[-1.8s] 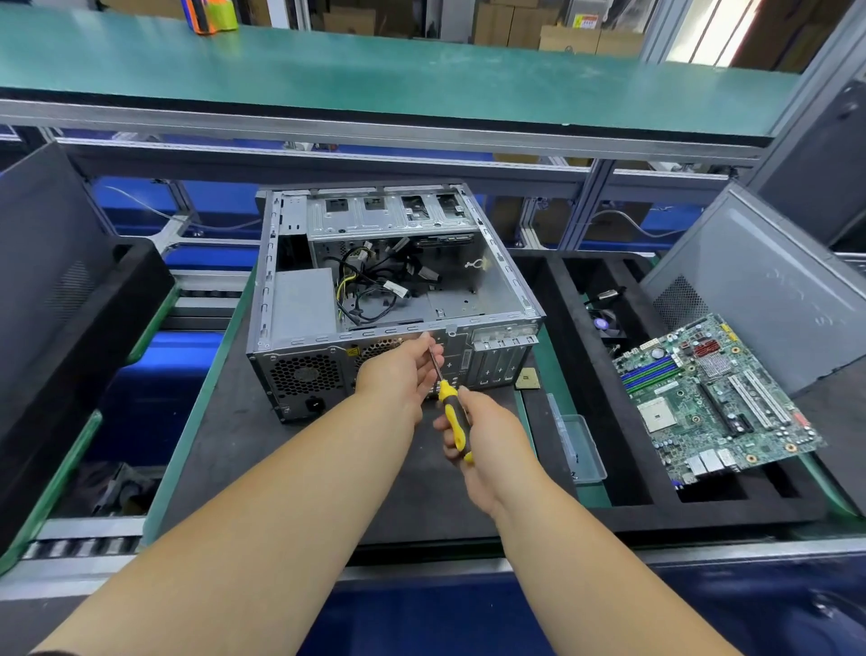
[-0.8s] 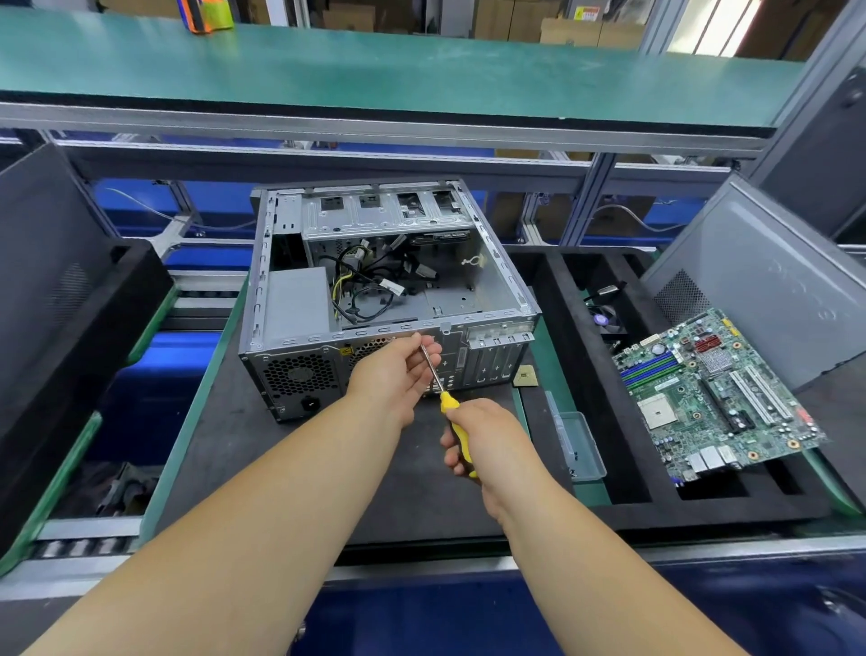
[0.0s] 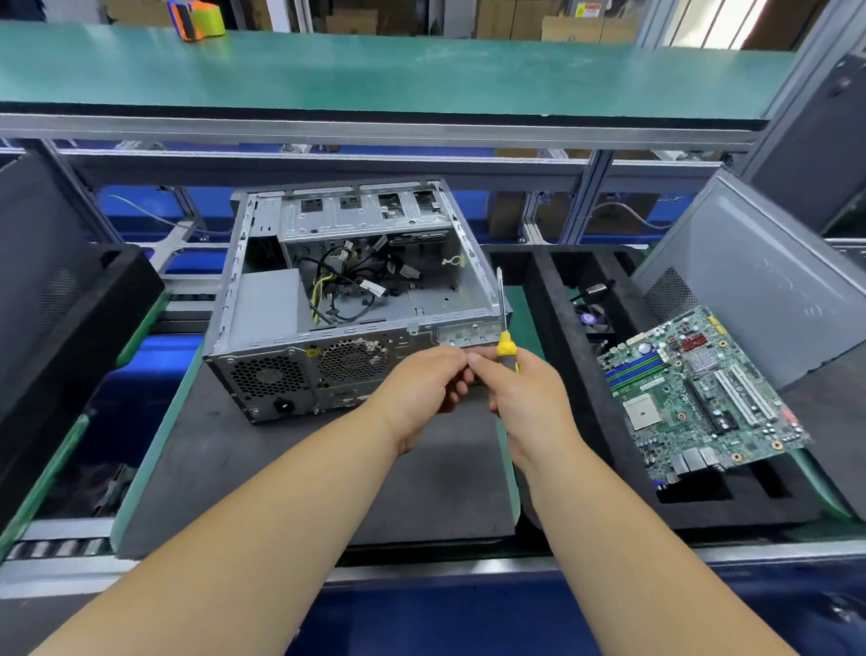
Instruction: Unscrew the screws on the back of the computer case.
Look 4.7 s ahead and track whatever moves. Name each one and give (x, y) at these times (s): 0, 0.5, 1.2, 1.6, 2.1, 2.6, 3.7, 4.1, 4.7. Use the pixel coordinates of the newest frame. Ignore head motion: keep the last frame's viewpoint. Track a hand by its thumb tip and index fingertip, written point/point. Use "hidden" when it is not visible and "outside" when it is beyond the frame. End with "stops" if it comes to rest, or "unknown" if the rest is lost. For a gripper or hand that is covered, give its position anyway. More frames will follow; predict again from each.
yellow and black screwdriver: (506, 344) (598, 384) (477, 333) (352, 387) (330, 409) (326, 408) (319, 413) (319, 412) (309, 417)
left hand: (464, 360)/(488, 363) (530, 375)/(546, 391) (382, 315)/(389, 315) (310, 368)/(321, 312) (313, 352)/(319, 325) stops
right hand: (471, 355)/(470, 355) (578, 401)/(579, 406) (469, 344)/(470, 357) (352, 386)/(353, 411) (332, 403)/(323, 427) (329, 400)/(319, 427) (301, 406)/(303, 425) (319, 397)/(288, 415) (313, 403)/(283, 425)

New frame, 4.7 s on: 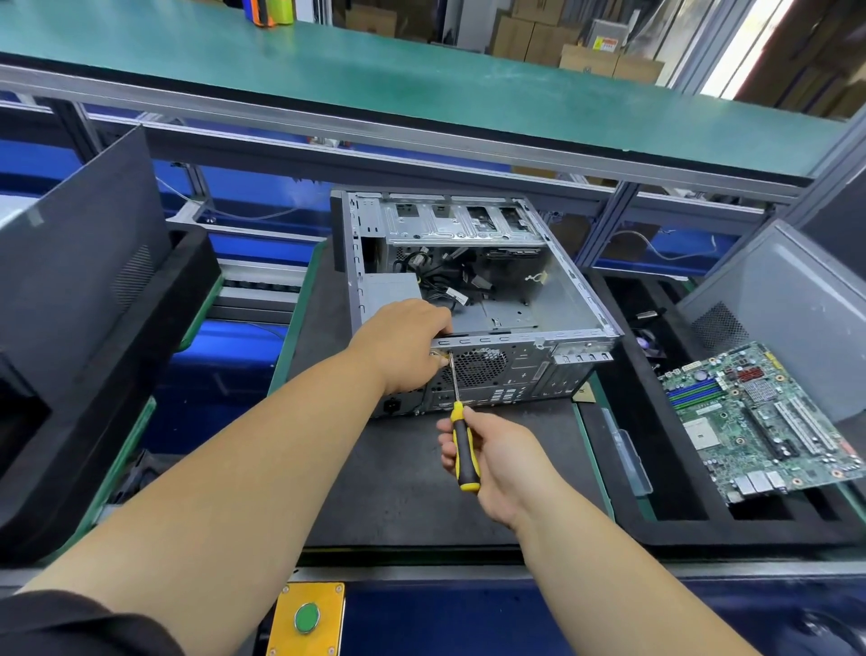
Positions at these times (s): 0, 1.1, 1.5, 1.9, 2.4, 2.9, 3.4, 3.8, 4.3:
yellow and black screwdriver: (460, 421) (469, 421) (472, 409) (472, 419) (473, 410) (476, 419) (476, 405) (478, 416) (480, 406)
right hand: (460, 407)/(437, 427) (466, 402)/(449, 427) (463, 403)/(488, 421) (457, 398)/(446, 436) (464, 405)/(467, 436) (470, 403)/(447, 422) (472, 404)/(486, 413) (475, 400)/(457, 422) (473, 401)/(489, 409)

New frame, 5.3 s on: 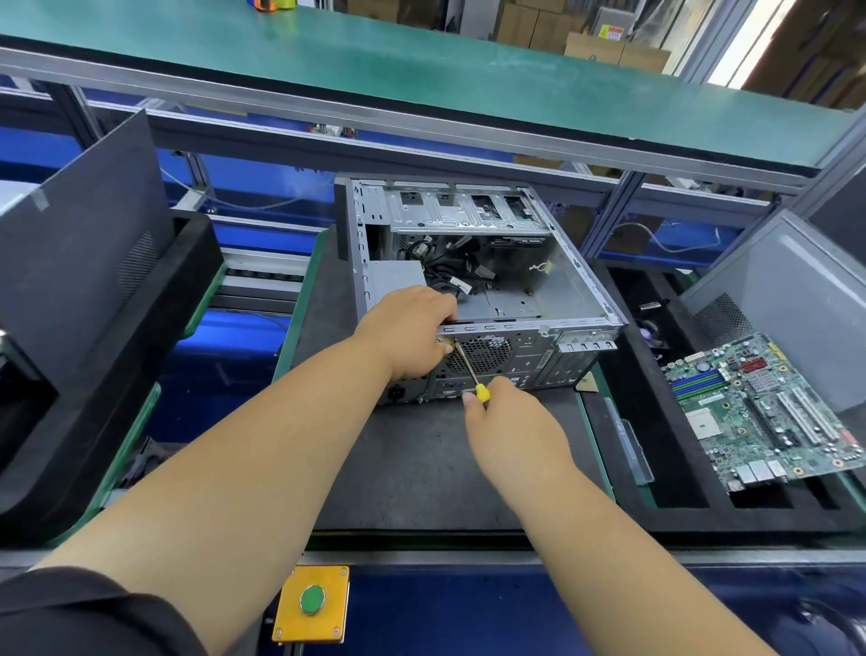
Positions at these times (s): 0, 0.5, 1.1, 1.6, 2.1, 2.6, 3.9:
yellow and black screwdriver: (483, 395) (483, 403) (485, 401) (485, 403) (520, 331) (482, 323) (484, 327)
left hand: (453, 341)/(451, 317) (453, 340)/(451, 315) (453, 337)/(464, 289) (451, 350)/(462, 355) (454, 335)/(461, 347) (459, 333)/(461, 343) (447, 349)/(469, 345)
right hand: (474, 387)/(488, 406) (467, 398)/(461, 412) (490, 405)/(470, 410) (494, 406)/(482, 409) (507, 342)/(515, 345) (501, 347)/(467, 316) (506, 348)/(466, 310)

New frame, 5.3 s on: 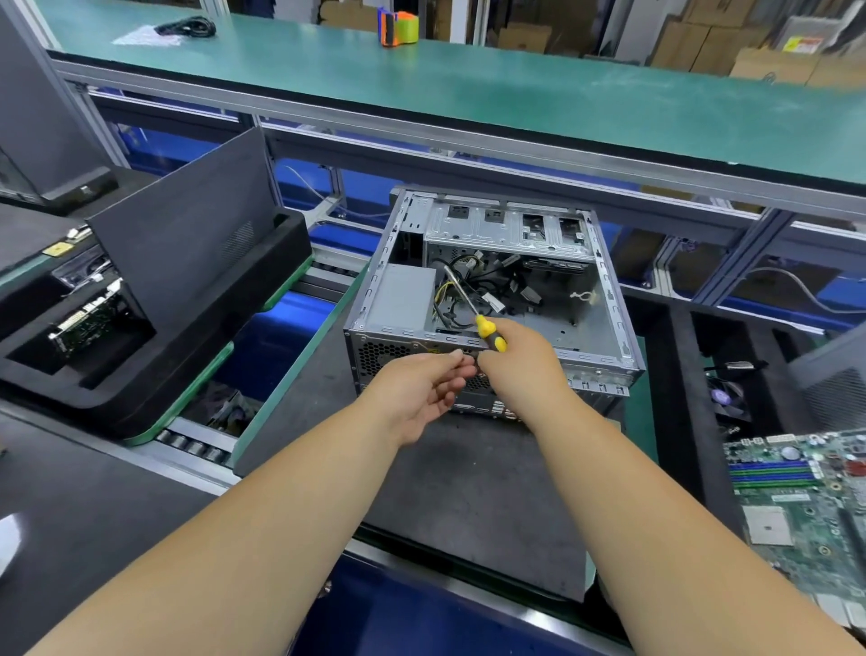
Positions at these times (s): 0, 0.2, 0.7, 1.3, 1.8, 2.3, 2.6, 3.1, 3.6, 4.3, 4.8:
yellow and black screwdriver: (486, 329) (517, 335) (710, 406) (719, 424) (579, 402) (508, 454) (498, 448) (499, 450) (498, 448) (495, 446) (492, 456)
left hand: (461, 354)/(470, 361) (490, 352)/(501, 354) (626, 401)/(639, 415) (677, 382)/(699, 387) (504, 334)/(515, 312) (508, 357)/(515, 330) (506, 350)/(508, 337) (506, 351)/(502, 336) (505, 351)/(506, 339) (504, 353)/(508, 339) (504, 354)/(507, 347)
right hand: (487, 355)/(466, 325) (490, 352)/(489, 351) (677, 415)/(678, 419) (697, 429)/(703, 445) (562, 404)/(565, 426) (500, 455)/(499, 471) (491, 449)/(483, 463) (497, 449)/(480, 458) (500, 443)/(477, 456) (502, 442)/(477, 454) (500, 445)/(464, 455)

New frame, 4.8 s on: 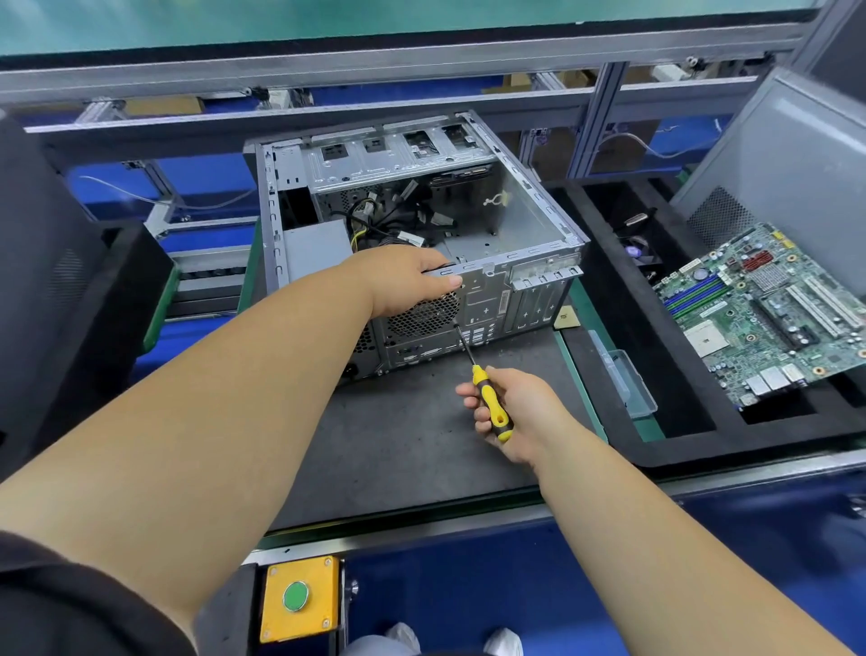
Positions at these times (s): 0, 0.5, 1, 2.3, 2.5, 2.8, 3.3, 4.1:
right hand: (485, 371)/(457, 396) (462, 377)/(480, 386) (472, 372)/(484, 383) (480, 374)/(472, 392) (473, 380)/(484, 389) (486, 377)/(465, 394) (483, 380)/(471, 394) (483, 382)/(486, 390)

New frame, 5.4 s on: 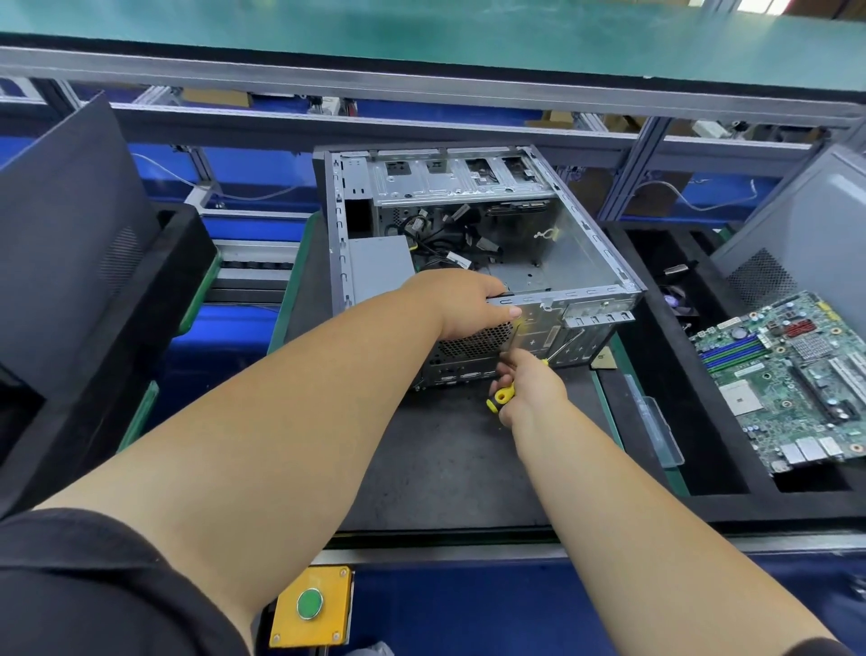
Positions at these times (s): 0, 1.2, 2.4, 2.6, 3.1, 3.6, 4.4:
yellow and black screwdriver: (524, 379) (518, 419) (524, 417) (526, 411) (519, 414) stops
right hand: (497, 357)/(496, 358) (514, 407)/(503, 414) (519, 400)/(501, 399) (517, 397)/(508, 398) (503, 400)/(504, 411) (519, 405)/(505, 414) (516, 402)/(503, 414)

